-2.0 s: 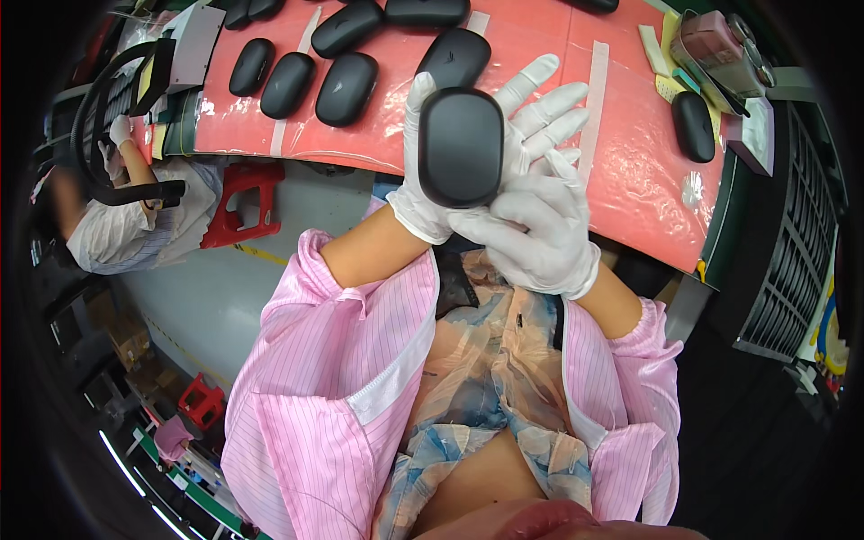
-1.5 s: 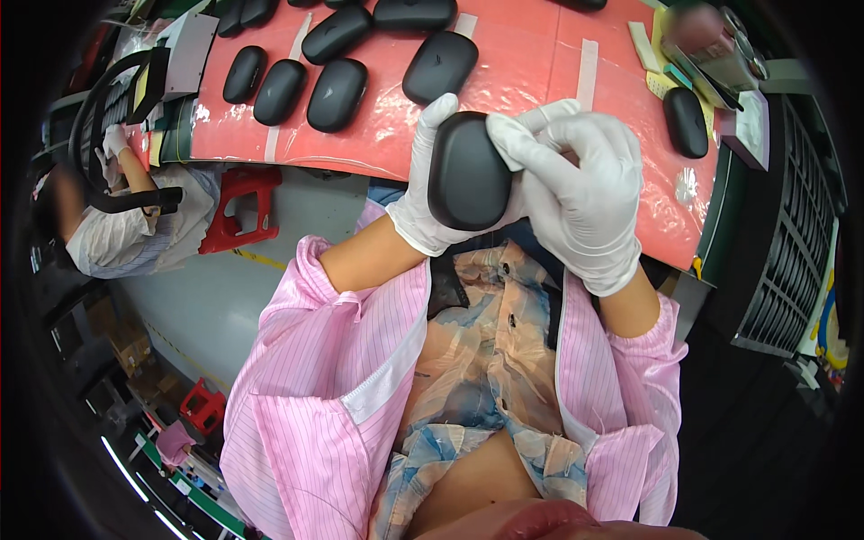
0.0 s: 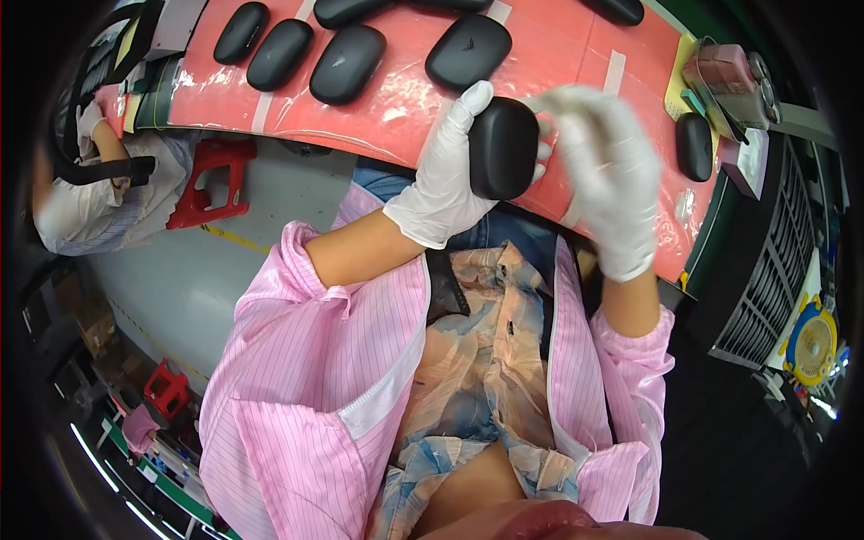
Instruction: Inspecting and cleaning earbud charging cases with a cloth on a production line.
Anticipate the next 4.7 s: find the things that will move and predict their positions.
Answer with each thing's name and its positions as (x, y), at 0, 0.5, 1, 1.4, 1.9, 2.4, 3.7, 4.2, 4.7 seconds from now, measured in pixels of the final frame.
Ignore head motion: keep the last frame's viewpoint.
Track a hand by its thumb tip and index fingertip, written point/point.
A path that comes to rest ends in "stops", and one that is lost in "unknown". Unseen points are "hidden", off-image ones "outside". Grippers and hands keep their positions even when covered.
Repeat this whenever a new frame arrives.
black earbud charging case: (504, 148) (504, 152) (498, 155) (508, 156) (524, 159) (520, 171) (690, 183) (810, 278) hidden
black earbud charging case: (694, 146) (694, 146) (694, 146) (694, 146) (694, 146) (694, 146) (725, 169) (820, 291) hidden
beige eraser strip: (535, 103) (515, 96) (509, 114) (554, 82) (660, 67) stops
left hand: (474, 77)/(537, 108) (475, 85)/(522, 104) (477, 90)/(529, 110) (481, 80)/(544, 113) (492, 69)/(578, 123) (501, 74)/(583, 132) (554, 143)/(559, 120) (538, 162)/(533, 138) (568, 172)/(559, 147)
right hand: (561, 113)/(555, 93) (526, 111)/(525, 100) (517, 126)/(517, 114) (569, 93)/(569, 84) (607, 164)/(615, 145) (630, 168)/(634, 142) (694, 201)/(707, 183) (806, 282)/(813, 292) (798, 293)/(803, 307)

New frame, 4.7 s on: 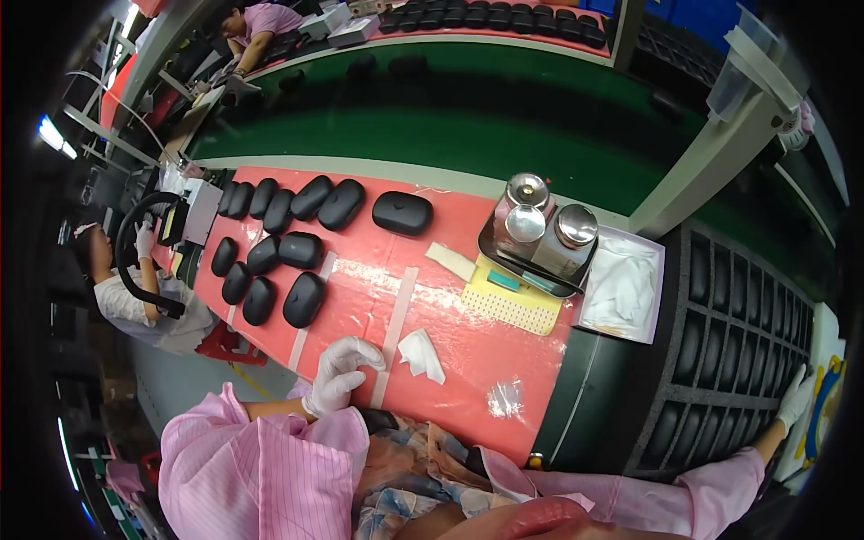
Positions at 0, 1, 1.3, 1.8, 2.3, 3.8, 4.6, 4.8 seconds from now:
black earbud charging case: hidden hidden hidden (348, 72) (337, 72) (302, 369) (320, 364) (329, 362)
black earbud charging case: hidden hidden hidden (402, 70) (368, 79) (416, 277) stops
small clear protective film: hidden hidden hidden hidden hidden (317, 382) (338, 384) (464, 399)
right hand: (806, 377)/(817, 384) (526, 425)/(528, 392) (461, 407)/(470, 383) (469, 423)/(473, 400) (463, 424)/(465, 404) (336, 384)/(344, 344) (345, 392)/(343, 388) (453, 399)/(460, 399)

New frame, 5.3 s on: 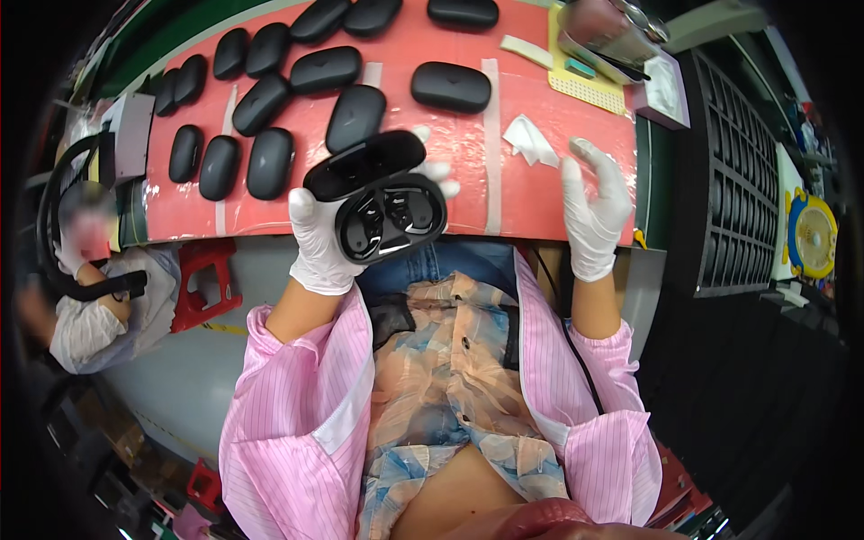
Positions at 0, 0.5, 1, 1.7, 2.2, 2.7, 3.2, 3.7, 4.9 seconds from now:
black earbud charging case: (386, 205) (210, 261) (181, 262) (279, 222) (326, 188) (333, 185) (329, 193) (334, 194) (355, 185)
white cleaning cloth: (529, 140) (535, 135) (539, 130) (358, 208) (444, 91) (629, 8) (377, 191) (385, 154) (433, 141)
left hand: (281, 195)/(411, 140) (185, 275)/(205, 248) (162, 285)/(174, 254) (210, 218)/(322, 123) (237, 172)/(361, 113) (272, 188)/(338, 113) (263, 176)/(358, 105) (276, 174)/(363, 105) (292, 163)/(374, 92)
right hand: (561, 164)/(573, 147) (551, 141)/(544, 125) (556, 144)/(552, 128) (414, 197)/(372, 201) (492, 100)/(459, 86) (639, 13)/(629, 1) (435, 185)/(388, 183) (445, 158)/(399, 145) (459, 164)/(429, 145)

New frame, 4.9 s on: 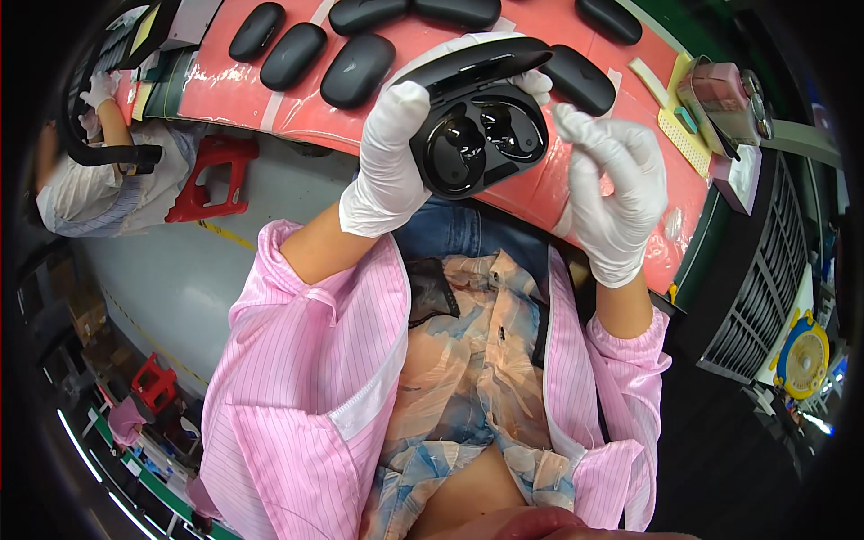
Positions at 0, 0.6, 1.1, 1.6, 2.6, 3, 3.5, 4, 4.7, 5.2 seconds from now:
black earbud charging case: (479, 130) (487, 143) (490, 171) (484, 152) (502, 160) (499, 155) (505, 175) (507, 211) (488, 161) (500, 140)
white cleaning cloth: (566, 121) (493, 172) (487, 160) (602, 143) (630, 147) (601, 146) (617, 143) (623, 152) (611, 156) (581, 149)
left hand: (406, 67)/(514, 38) (450, 50)/(524, 59) (474, 68)/(515, 81) (409, 49)/(511, 75) (450, 69)/(533, 119) (491, 122)/(517, 122) (506, 138)/(527, 118) (506, 227)/(519, 124) (470, 139)/(503, 137) (478, 109)/(516, 125)
right hand: (563, 155)/(549, 122) (538, 188)/(497, 177) (528, 187)/(487, 174) (601, 161)/(601, 140) (638, 170)/(630, 148) (609, 162)/(612, 145) (621, 163)/(623, 146) (505, 258)/(518, 182) (629, 180)/(644, 153) (585, 171)/(581, 148)

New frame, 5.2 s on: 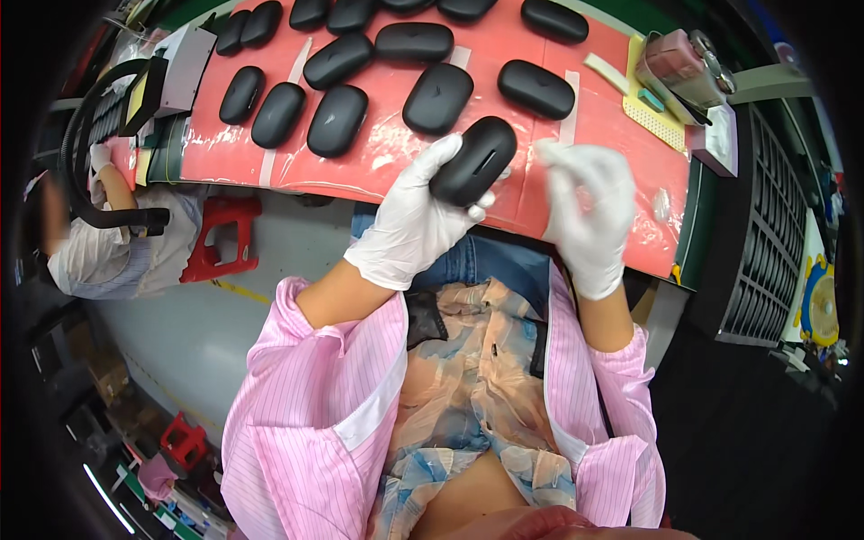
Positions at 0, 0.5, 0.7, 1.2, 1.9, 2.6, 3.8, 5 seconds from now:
black earbud charging case: (474, 161) (486, 183) (486, 194) (497, 170) (485, 184) (470, 171) (447, 174) (464, 191)
white cleaning cloth: (549, 153) (495, 185) (529, 150) (485, 181) (529, 151) (540, 163) (532, 187) (455, 259)
left hand: (448, 136)/(486, 145) (458, 152)/(496, 169) (463, 160)/(505, 182) (490, 198)/(481, 109) (495, 204)/(474, 111) (424, 117)/(487, 128) (410, 98)/(521, 117) (442, 114)/(533, 145)
right hand: (560, 172)/(549, 151) (521, 213)/(493, 177) (543, 180)/(526, 144) (505, 207)/(483, 177) (532, 178)/(521, 143) (561, 180)/(535, 151) (549, 205)/(523, 179) (499, 251)/(458, 232)

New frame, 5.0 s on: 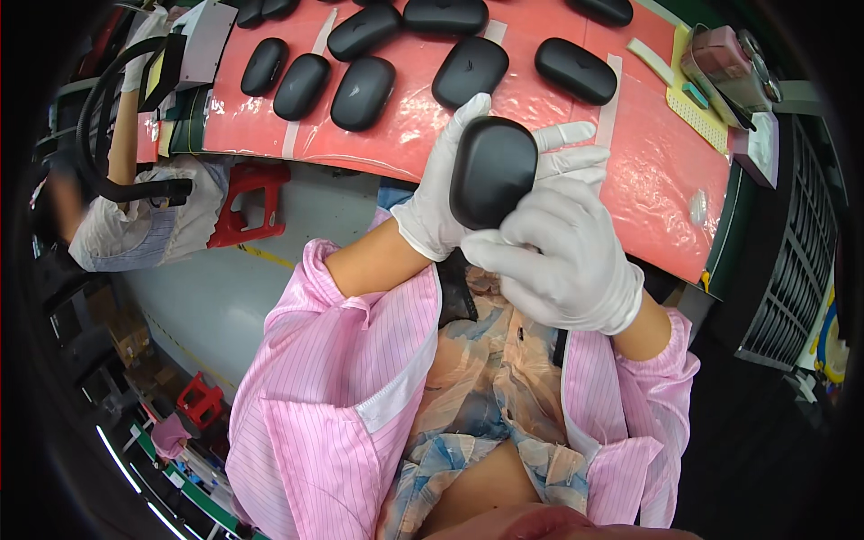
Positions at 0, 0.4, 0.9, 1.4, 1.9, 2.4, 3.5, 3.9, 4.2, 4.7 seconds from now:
black earbud charging case: (493, 171) (502, 162) (504, 150) (589, 154) (690, 127) stops
black earbud charging case: (575, 70) (575, 70) (575, 70) (575, 70) (597, 110) (578, 155) (500, 176) (306, 216) (216, 187) (242, 202)
white cleaning cloth: (478, 247) (628, 149) (502, 224) (552, 191) (598, 160) (598, 160) (598, 160) (585, 140) (555, 129) (558, 102)
left hand: (472, 90)/(569, 129) (458, 81)/(549, 117) (463, 80)/(536, 107) (586, 145)/(580, 87) (586, 130)/(589, 77) (579, 201)/(576, 126) (426, 92)/(548, 131) (255, 201)/(312, 175) (197, 186)/(213, 174) (210, 207)/(234, 183)
right hand: (525, 241)/(483, 220) (637, 170)/(629, 142) (535, 235)/(505, 222) (588, 185)/(624, 124) (625, 162)/(651, 106) (605, 193)/(606, 127) (662, 197)/(668, 173) (609, 152)/(613, 143) (614, 157)/(615, 148) (561, 128)/(570, 98)

